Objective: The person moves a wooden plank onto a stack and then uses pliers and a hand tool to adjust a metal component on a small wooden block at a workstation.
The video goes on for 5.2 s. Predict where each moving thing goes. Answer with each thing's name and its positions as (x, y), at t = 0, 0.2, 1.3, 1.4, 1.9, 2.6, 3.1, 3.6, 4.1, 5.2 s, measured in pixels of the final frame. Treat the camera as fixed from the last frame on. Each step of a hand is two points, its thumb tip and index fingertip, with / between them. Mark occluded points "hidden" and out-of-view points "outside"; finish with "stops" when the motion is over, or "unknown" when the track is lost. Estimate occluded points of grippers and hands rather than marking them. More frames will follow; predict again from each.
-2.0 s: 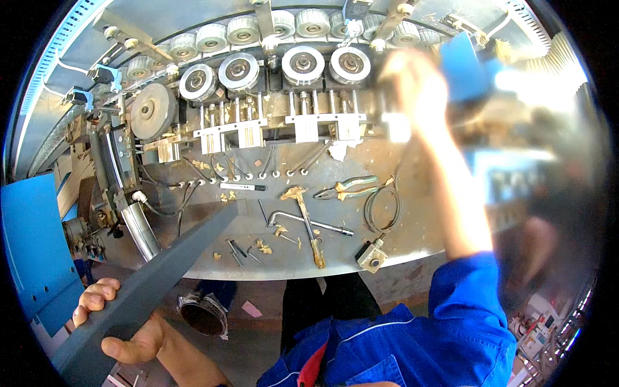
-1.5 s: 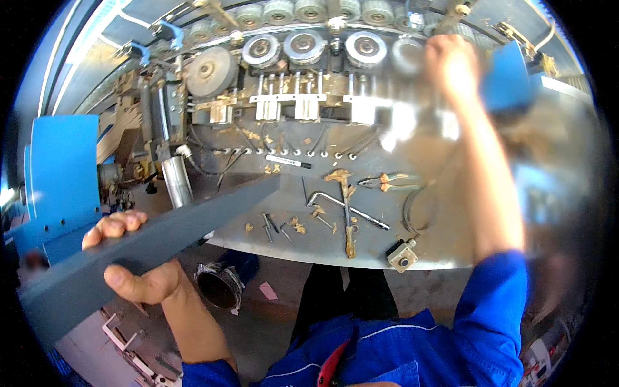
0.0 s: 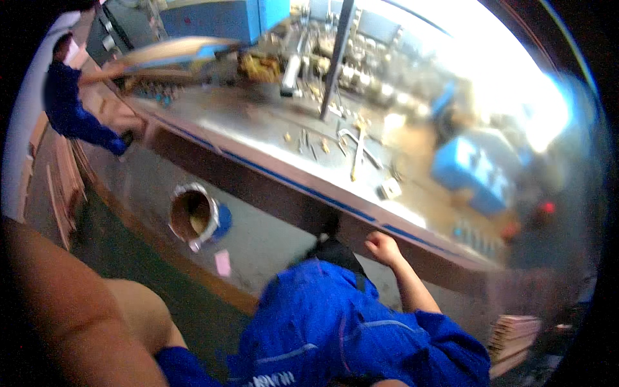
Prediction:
glue-coated metal scraper: (359, 153) (359, 153) (357, 150) (357, 150) (373, 132) (416, 95) (415, 92) stops
right hand: (368, 245)/(372, 243) (372, 242)/(377, 242) (346, 177)/(357, 176) (349, 176)/(356, 176) (359, 155)/(354, 153) (417, 93)/(411, 95) (413, 91)/(412, 97) stops

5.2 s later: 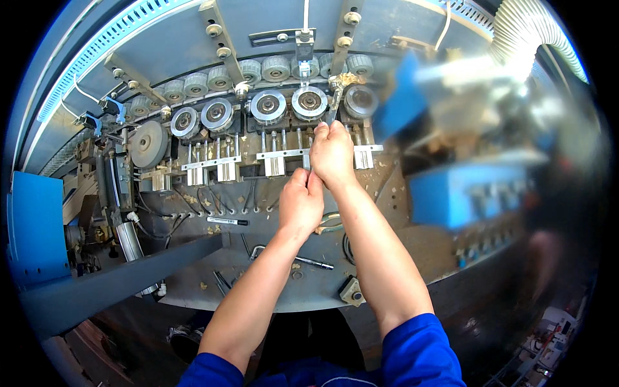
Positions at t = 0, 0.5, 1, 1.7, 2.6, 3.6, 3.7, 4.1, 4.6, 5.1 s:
glue-coated metal scraper: (327, 128) (327, 129) (326, 126) (331, 140) (296, 345) outside outside outside outside outside
left hand: (315, 173)/(311, 184) (312, 178)/(311, 188) (309, 172)/(310, 182) (309, 195)/(310, 203) (287, 374)/(284, 367) outside outside outside outside outside
right hand: (322, 125)/(322, 136) (322, 126)/(323, 138) (321, 123)/(323, 133) (321, 142)/(315, 150) (321, 319)/(314, 319) outside outside outside outside outside

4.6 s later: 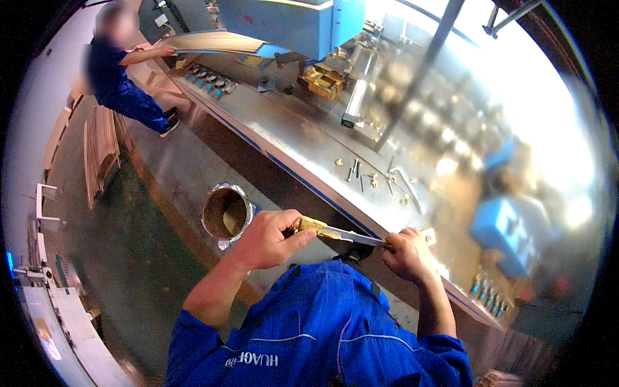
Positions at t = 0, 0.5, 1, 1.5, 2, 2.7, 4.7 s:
glue-coated metal scraper: (348, 236) (351, 245) (355, 241) (339, 231) (340, 223) (353, 228) (334, 217)
left hand: (310, 234)/(304, 229) (313, 225)/(299, 239) (313, 218)/(309, 240) (296, 199)/(302, 221) (302, 183)/(302, 209) (324, 190)/(325, 222) (333, 196)/(342, 204)
right hand: (382, 251)/(390, 250) (365, 237)/(383, 249) (360, 241)/(373, 249) (333, 241)/(340, 245) (331, 231)/(342, 242) (341, 249)/(354, 260) (441, 205)/(443, 196)

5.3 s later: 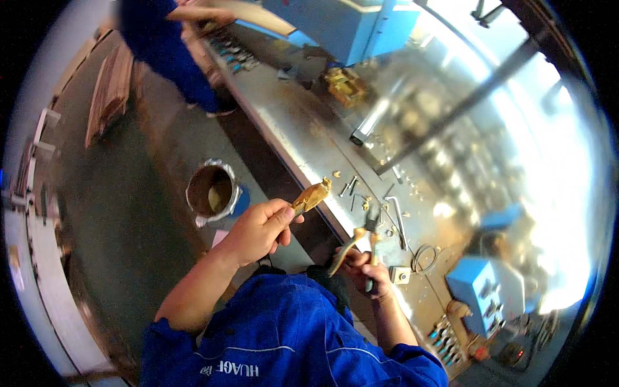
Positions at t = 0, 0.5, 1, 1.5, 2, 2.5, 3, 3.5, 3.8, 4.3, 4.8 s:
glue-coated metal scraper: (276, 221) (245, 210) (265, 228) (264, 248) (269, 273) (262, 245) (263, 259) (272, 292) (258, 268) (252, 257) (255, 263)
pliers with yellow-green handles: (366, 237) (306, 237) (332, 249) (339, 257) (338, 255) (331, 259) (333, 265) (339, 270) (355, 254) (336, 268) (340, 269)
left hand: (290, 210)/(299, 223) (261, 202)/(272, 212) (285, 225)/(287, 220) (302, 256)/(285, 244) (298, 268)/(290, 275) (294, 251)/(279, 245) (299, 264)/(286, 253) (296, 292)/(281, 297) (292, 272)/(276, 278) (291, 261)/(265, 256) (294, 274)/(269, 264)
right hand: (368, 270)/(361, 263) (294, 279)/(290, 249) (327, 287)/(321, 267) (340, 288)/(335, 268) (336, 279)/(329, 264) (333, 298)/(320, 273) (334, 300)/(324, 286) (337, 294)/(337, 280) (368, 280)/(367, 271) (335, 310)/(323, 283) (341, 304)/(329, 293)

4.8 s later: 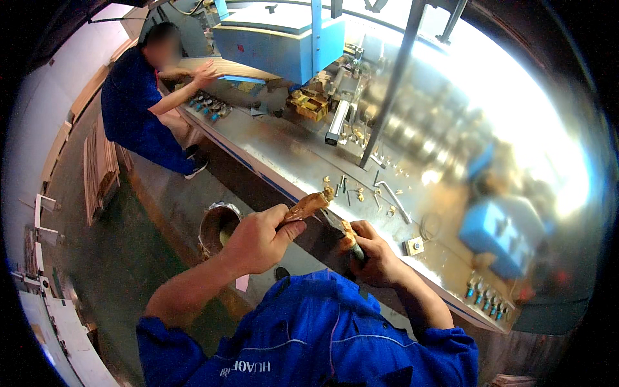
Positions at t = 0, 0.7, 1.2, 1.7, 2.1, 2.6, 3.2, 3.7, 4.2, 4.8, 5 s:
glue-coated metal scraper: (273, 228) (272, 223) (271, 216) (273, 222) (276, 232) (280, 229) (251, 211) (286, 215) (310, 177) (299, 211) (298, 214)
pliers with yellow-green handles: (346, 234) (347, 228) (345, 224) (348, 232) (353, 233) (351, 227) (369, 213) (344, 223) (358, 226) stops
left hand: (304, 226)/(283, 229) (306, 215)/(302, 211) (301, 207)/(287, 206) (303, 217)/(285, 215) (303, 220)/(291, 224) (304, 212)/(305, 226) (259, 174)/(270, 191) (323, 206)/(324, 182) (351, 175)/(342, 148) (334, 214)/(329, 206) (330, 211)/(327, 203)
right hand: (357, 259)/(341, 249) (354, 243)/(339, 232) (352, 255)/(333, 229) (355, 258)/(337, 240) (362, 252)/(347, 245) (355, 248)/(344, 240) (372, 241)/(366, 223) (353, 261)/(336, 231) (363, 261)/(351, 233) (363, 260)/(350, 225) (361, 256)/(350, 225)

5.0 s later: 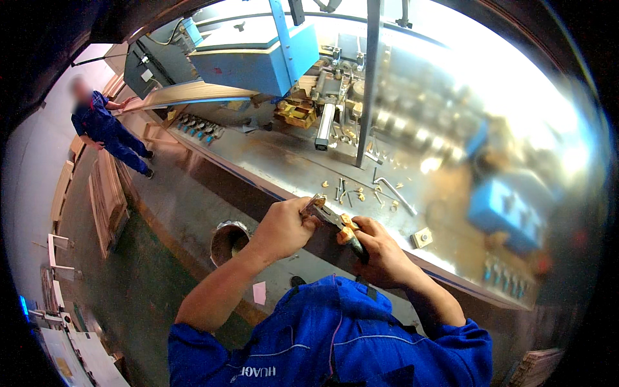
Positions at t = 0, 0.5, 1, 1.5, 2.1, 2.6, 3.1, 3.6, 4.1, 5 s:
glue-coated metal scraper: (288, 226) (282, 222) (278, 222) (272, 219) (287, 227) (287, 208) (294, 206) (276, 197) (276, 192) (248, 205)
pliers with yellow-green handles: (345, 229) (343, 222) (340, 222) (339, 217) (357, 219) (344, 209) (338, 196) (329, 179) (331, 171) (346, 215)
left hand: (319, 219)/(315, 211) (306, 205)/(307, 201) (304, 207)/(302, 198) (299, 201)/(295, 190) (307, 195)/(324, 217) (302, 189)/(313, 204) (303, 175)/(306, 185) (287, 168)/(289, 182) (291, 173)/(285, 177) (301, 219)/(291, 208)
right hand: (357, 259)/(341, 230) (351, 252)/(338, 225) (354, 252)/(337, 227) (352, 241)/(337, 224) (358, 224)/(353, 222) (354, 227)/(336, 207) (342, 196)/(338, 192) (348, 192)/(348, 187) (354, 180)/(356, 173) (377, 228)/(367, 229)

